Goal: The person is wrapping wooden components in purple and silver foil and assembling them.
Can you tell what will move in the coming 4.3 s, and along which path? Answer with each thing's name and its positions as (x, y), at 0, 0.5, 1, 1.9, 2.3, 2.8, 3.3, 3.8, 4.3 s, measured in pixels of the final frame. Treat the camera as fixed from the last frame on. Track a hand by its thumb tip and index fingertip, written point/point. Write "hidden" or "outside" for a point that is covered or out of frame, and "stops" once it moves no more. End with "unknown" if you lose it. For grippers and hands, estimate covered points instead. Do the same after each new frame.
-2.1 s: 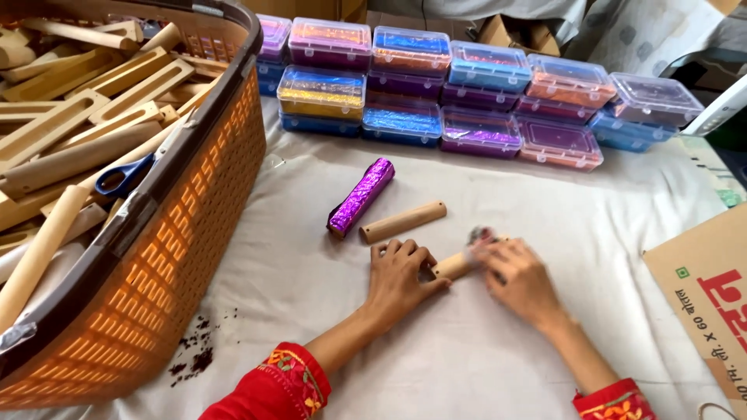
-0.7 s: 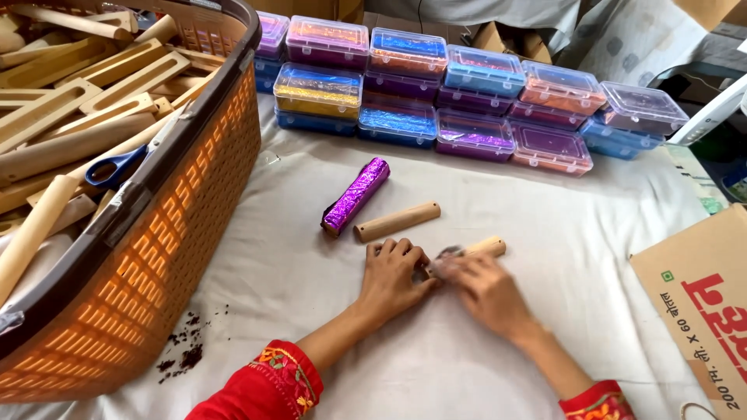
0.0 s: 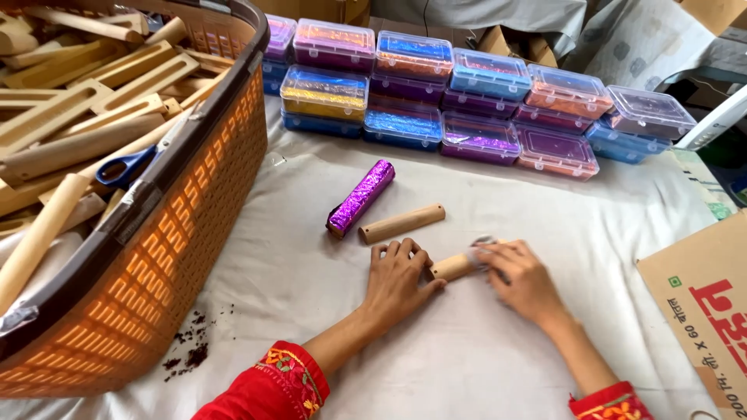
small gray sandpaper piece: (481, 251) (486, 243) (491, 239) (497, 248) (478, 249) (482, 247) (485, 245) (483, 249) (456, 257)
right hand: (486, 275)/(472, 254) (487, 272)/(474, 252) (493, 257)/(484, 243) (501, 260)/(492, 247) (478, 269)/(468, 252) (491, 262)/(478, 246) (495, 263)/(480, 245) (494, 267)/(481, 248) (482, 271)/(467, 253)

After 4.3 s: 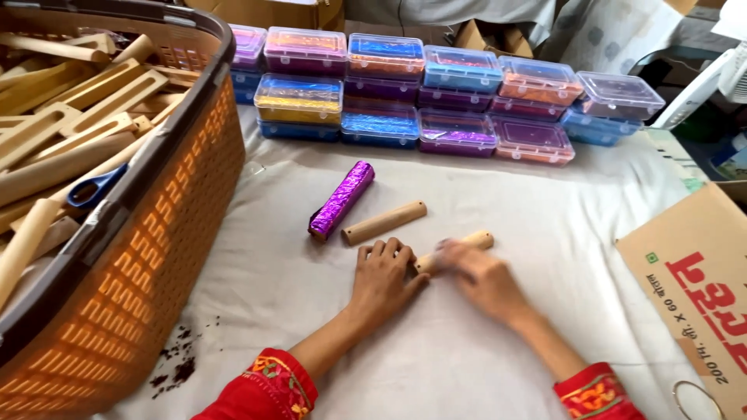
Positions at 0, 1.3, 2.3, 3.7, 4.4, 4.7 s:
small gray sandpaper piece: (441, 254) (483, 241) (439, 261) (448, 255) (449, 251) (426, 261)
right hand: (466, 266)/(451, 250) (490, 254)/(481, 248) (464, 272)/(443, 254) (473, 267)/(452, 251) (466, 268)/(444, 250) (456, 274)/(433, 251)

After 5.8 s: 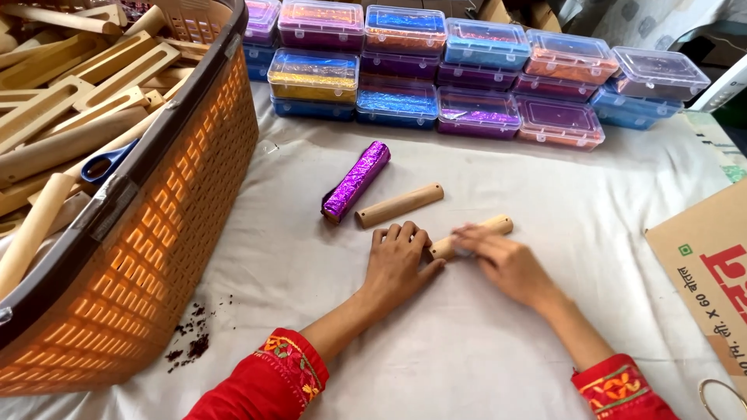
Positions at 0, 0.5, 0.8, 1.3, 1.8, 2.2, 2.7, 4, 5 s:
small gray sandpaper piece: (461, 243) (476, 236) (443, 251) (442, 250) (443, 251) (458, 243) (458, 244) (480, 228) (479, 251)
left hand: (442, 265)/(425, 248) (442, 265)/(426, 247) (442, 267)/(426, 248) (438, 266)/(426, 248) (439, 265)/(427, 246) (440, 264)/(428, 247) (440, 264)/(427, 247) (435, 261)/(432, 243) (442, 264)/(437, 236)
right hand: (479, 259)/(453, 241) (491, 252)/(466, 233) (470, 264)/(447, 242) (469, 263)/(445, 241) (471, 262)/(445, 240) (487, 254)/(461, 234) (484, 255)/(458, 233) (488, 243)/(474, 223) (482, 252)/(475, 237)

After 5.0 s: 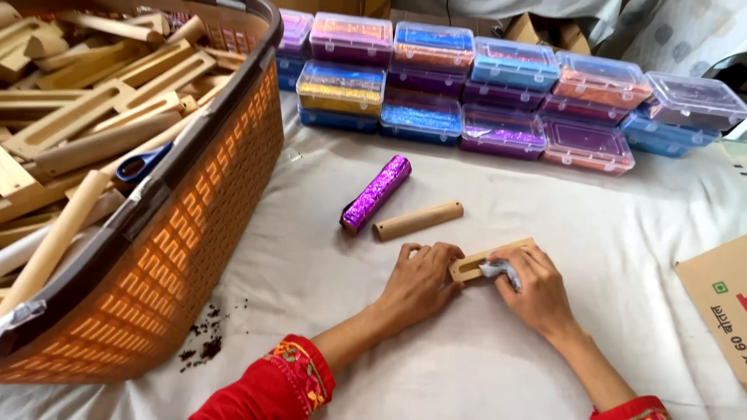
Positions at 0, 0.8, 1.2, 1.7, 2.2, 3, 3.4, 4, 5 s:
small gray sandpaper piece: (500, 271) (491, 273) (471, 273) (455, 266) (454, 268) (484, 264) (509, 252) (484, 251) (464, 263)
right hand: (502, 272)/(496, 256) (497, 281)/(487, 259) (491, 280)/(481, 264) (481, 280)/(462, 257) (484, 285)/(459, 260) (499, 267)/(487, 250) (513, 263)/(504, 245) (505, 268)/(489, 243) (494, 272)/(483, 249)

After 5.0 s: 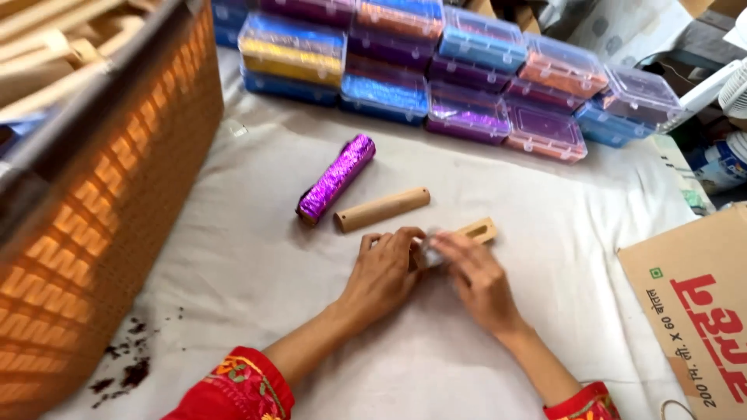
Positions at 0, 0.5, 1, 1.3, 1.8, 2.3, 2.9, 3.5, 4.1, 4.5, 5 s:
small gray sandpaper piece: (430, 249) (429, 248) (443, 248) (431, 253) (421, 246) (428, 242) (469, 225) (427, 243) (461, 241) (449, 248) (455, 243)
left hand: (421, 270)/(419, 235) (421, 267)/(414, 234) (419, 265)/(410, 239) (417, 264)/(409, 240) (410, 259)/(405, 239) (416, 260)/(407, 236) stops
right hand: (459, 258)/(450, 235) (453, 260)/(437, 240) (456, 255)/(445, 241) (443, 262)/(430, 246) (447, 261)/(430, 236) (455, 257)/(428, 231) (482, 247)/(461, 220) (459, 259)/(433, 236) (470, 252)/(458, 236) (463, 257)/(451, 243) (469, 256)/(452, 227)

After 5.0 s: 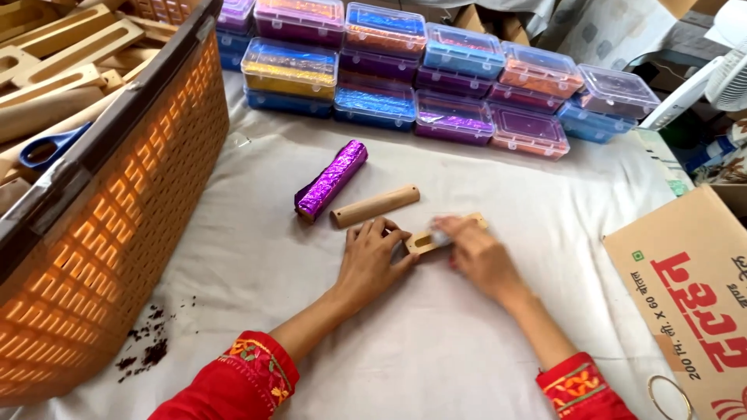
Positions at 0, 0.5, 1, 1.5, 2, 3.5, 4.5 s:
slotted wooden handle: (446, 236) (443, 230) (437, 235) (435, 237) (439, 237) (439, 236) (434, 247)
small gray sandpaper piece: (442, 237) (437, 233) (449, 229) (458, 230) (452, 239) (457, 230) (441, 248)

